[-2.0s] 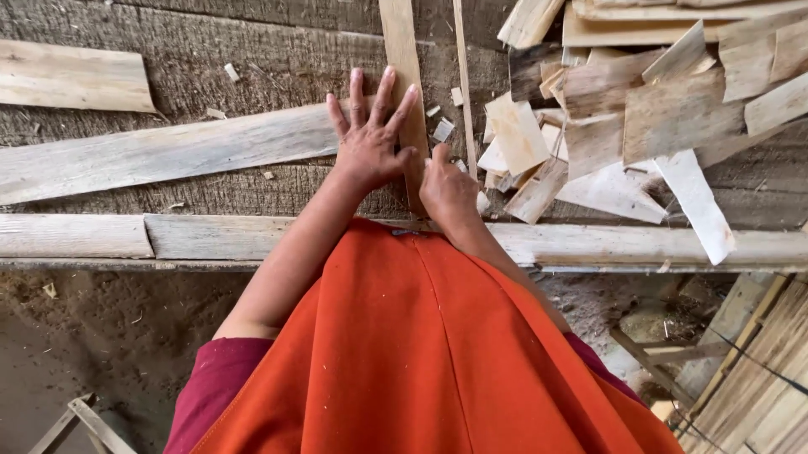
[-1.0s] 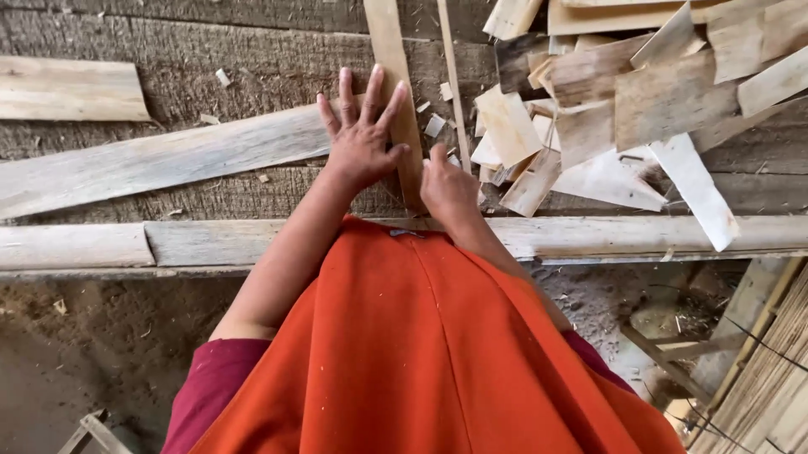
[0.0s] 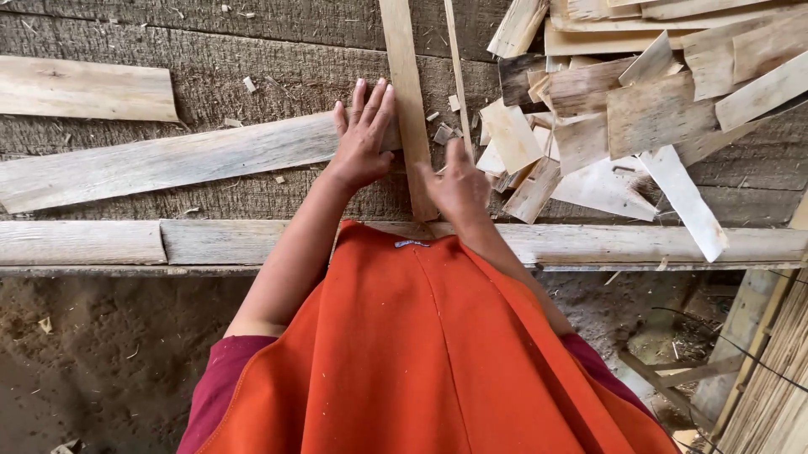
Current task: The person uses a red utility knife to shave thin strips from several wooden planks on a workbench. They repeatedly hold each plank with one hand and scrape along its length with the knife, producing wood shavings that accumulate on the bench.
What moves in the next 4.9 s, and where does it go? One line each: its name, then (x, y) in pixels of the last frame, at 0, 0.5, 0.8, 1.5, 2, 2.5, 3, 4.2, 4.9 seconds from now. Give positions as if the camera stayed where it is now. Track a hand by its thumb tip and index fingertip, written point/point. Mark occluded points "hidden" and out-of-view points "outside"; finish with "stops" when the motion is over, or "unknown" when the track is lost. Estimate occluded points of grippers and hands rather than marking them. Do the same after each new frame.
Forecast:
red utility knife: hidden (466, 162) (454, 167) (458, 191) (449, 194) (454, 174) (456, 173) (362, 109) outside
long grey-stained veneer strip: (202, 155) (209, 156) (210, 161) (213, 157) (217, 154) (220, 154) (217, 168) (149, 0) outside
narrow wooden straightedge slat: (407, 91) (457, 84) (469, 60) stops
left hand: (382, 157)/(391, 89) (377, 151)/(399, 95) (388, 159)/(401, 100) (409, 152)/(405, 98) (409, 149)/(407, 99) (412, 152)/(410, 100) (418, 173)/(426, 138) (264, 79)/(262, 73) outside
right hand: (423, 162)/(451, 148) (451, 143)/(459, 144) (427, 157)/(433, 141) (457, 158)/(438, 142) (443, 161)/(435, 143) (449, 154)/(446, 136) (435, 148)/(440, 143) (305, 112)/(298, 40) outside

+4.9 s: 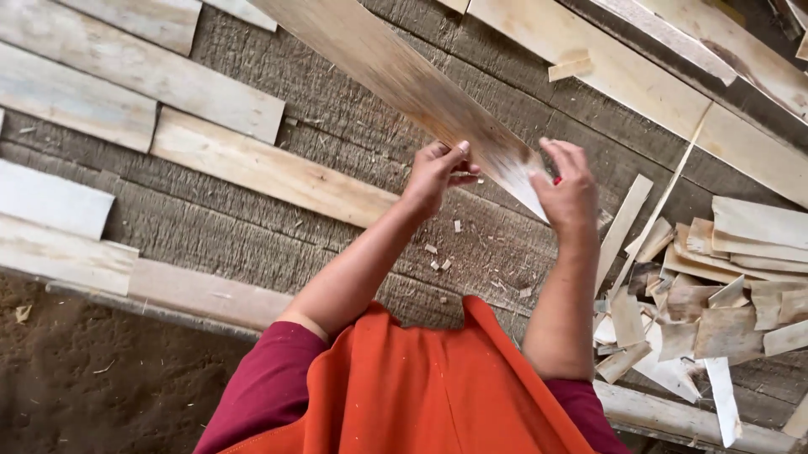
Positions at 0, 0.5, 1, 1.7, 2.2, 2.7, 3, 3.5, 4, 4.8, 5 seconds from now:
red utility knife: (555, 182) (574, 114) (596, 118) (579, 81) (542, 72) (525, 66) (521, 64) (520, 71) (532, 89) (544, 76) (546, 74)
long grey-stained veneer strip: (385, 69) (439, 64) (452, 62) (469, 54) (467, 33) (439, 27) (436, 25) stops
small rectangular veneer offcut: (569, 66) (577, 52) (553, 108) (508, 169) stops
left hand: (464, 147)/(467, 148) (495, 109)/(497, 118) (503, 96)/(505, 105) (507, 82)/(511, 92) (485, 77)/(483, 67) (464, 69)/(446, 20) (467, 66)/(439, 18) stops
right hand: (537, 175)/(540, 144) (566, 95)/(571, 66) (579, 101)/(575, 94) (544, 79)/(561, 58) (515, 84)/(539, 32) (496, 79)/(520, 24) (490, 76)/(513, 20) (493, 68)/(512, 30) (516, 76)/(527, 87) stops

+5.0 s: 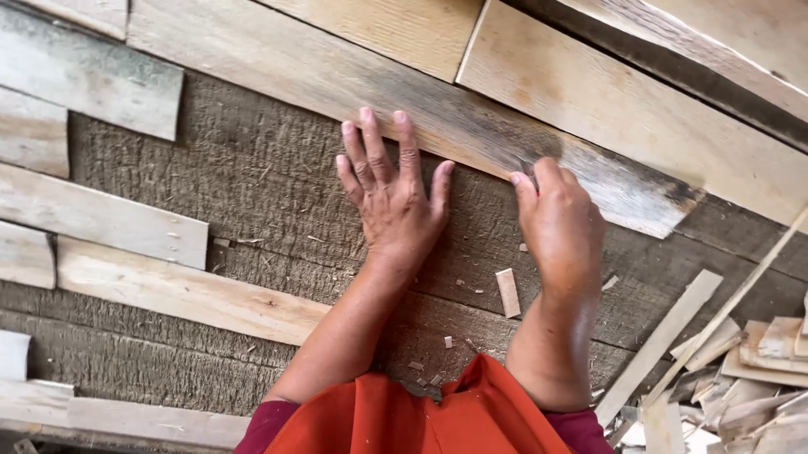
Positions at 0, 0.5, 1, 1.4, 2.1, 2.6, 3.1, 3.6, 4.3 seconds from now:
red utility knife: (561, 190) (572, 182) (553, 127) (545, 126) (607, 223) (555, 169) (500, 140) (518, 159) (574, 235)
long grey-stained veneer strip: (407, 103) (387, 104) (397, 109) (397, 108) (377, 97) (395, 108) (407, 114) stops
left hand: (451, 167)/(403, 116) (445, 166)/(401, 113) (448, 166)/(414, 112) (449, 164)/(418, 112) (448, 163)/(411, 113) (451, 163)/(413, 111) (453, 164)/(415, 114) (454, 164)/(413, 113) (460, 163)/(428, 131)
right hand: (516, 179)/(530, 189) (552, 158)/(579, 152) (517, 113)/(542, 92) (526, 119)/(548, 88) (587, 184)/(598, 164) (536, 151)/(551, 146) (468, 110)/(479, 103) (489, 142)/(500, 136) (562, 235)/(571, 220)

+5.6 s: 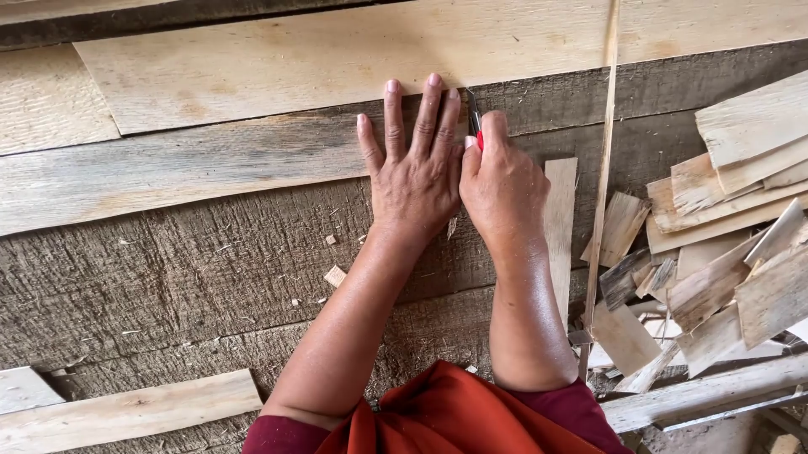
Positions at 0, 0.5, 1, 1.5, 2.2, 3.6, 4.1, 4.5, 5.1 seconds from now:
red utility knife: (480, 139) (472, 139) (479, 144) (473, 138) (477, 138) (476, 149) (494, 155) (502, 227) (425, 382)
left hand: (468, 147)/(455, 91) (470, 148)/(454, 91) (464, 150)/(452, 92) (469, 151)/(452, 92) (469, 146)/(452, 91) (466, 149)/(453, 92) (459, 153)/(452, 93) (426, 193)/(437, 145) (388, 394)/(389, 351)
right hand: (472, 144)/(484, 138) (472, 151)/(486, 135) (475, 145)/(486, 141) (473, 145)/(486, 142) (473, 143)/(485, 141) (476, 146)/(486, 146) (492, 155)/(503, 154) (485, 225)/(498, 218) (423, 398)/(425, 363)

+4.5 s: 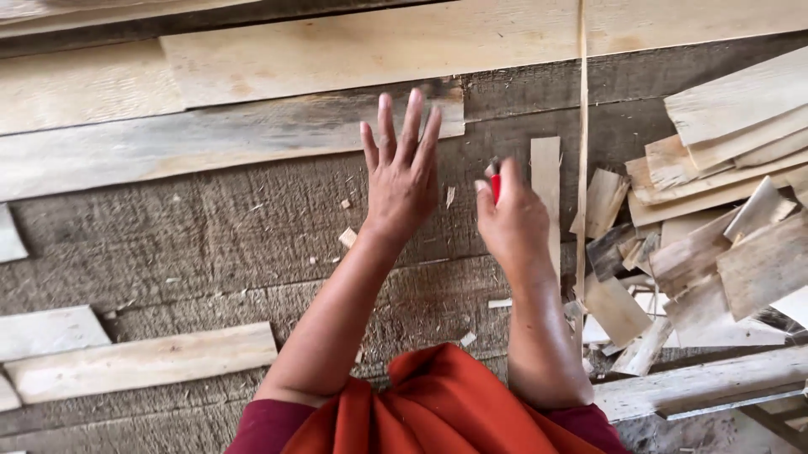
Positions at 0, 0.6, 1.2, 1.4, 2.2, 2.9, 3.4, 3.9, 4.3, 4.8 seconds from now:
red utility knife: (496, 187) (429, 337) (522, 332) (540, 329) (721, 228) (759, 195) (771, 198) (753, 255) (686, 317) (636, 319)
long pale veneer strip: hidden hidden hidden hidden hidden hidden hidden outside (714, 224) (682, 261)
stack of pale veneer strips: (732, 126) (732, 126) (732, 126) (732, 126) (732, 126) (793, 99) outside outside outside outside
left hand: (431, 159)/(440, 112) (395, 353)/(397, 311) (462, 360)/(467, 337) (496, 362)/(501, 336) (680, 243)/(696, 193) (677, 160)/(737, 124) (696, 196)/(773, 152) (668, 240)/(697, 199) (565, 300)/(579, 273) (553, 309)/(553, 297)
right hand: (481, 185)/(493, 180) (427, 352)/(429, 319) (513, 345)/(528, 331) (528, 341)/(557, 317) (737, 199)/(746, 188) (786, 164)/(778, 161) outside/(789, 165) (791, 211)/(780, 214) (692, 277)/(710, 277) (630, 293)/(645, 282)

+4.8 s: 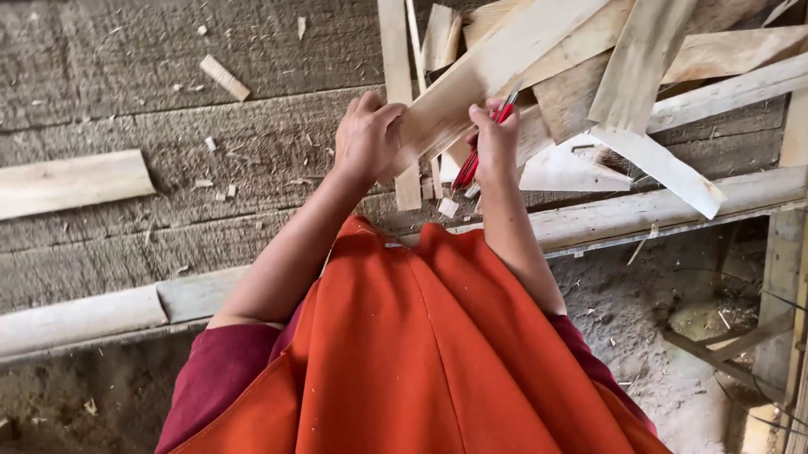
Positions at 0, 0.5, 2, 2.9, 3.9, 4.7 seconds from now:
red utility knife: (486, 139) (475, 162) (402, 168) (391, 171) (360, 199) (392, 159)
narrow wooden straightedge slat: (399, 91) (399, 91) (399, 91) (377, 132) (341, 145) (345, 153)
long pale veneer strip: (505, 61) (463, 111) (174, 202) (199, 188) (208, 185) (209, 182)
long tan veneer strip: (578, 48) (443, 95) (456, 96) (459, 122) stops
left hand: (405, 120)/(405, 111) (424, 157)/(427, 137) (240, 143)/(235, 161) (324, 160)/(318, 123) (344, 175)/(330, 125) (350, 172)/(334, 119)
right hand: (474, 107)/(491, 103) (467, 138)/(477, 132) (395, 148)/(404, 132) (369, 184)/(382, 157) (348, 214)/(362, 164) (381, 153)/(384, 152)

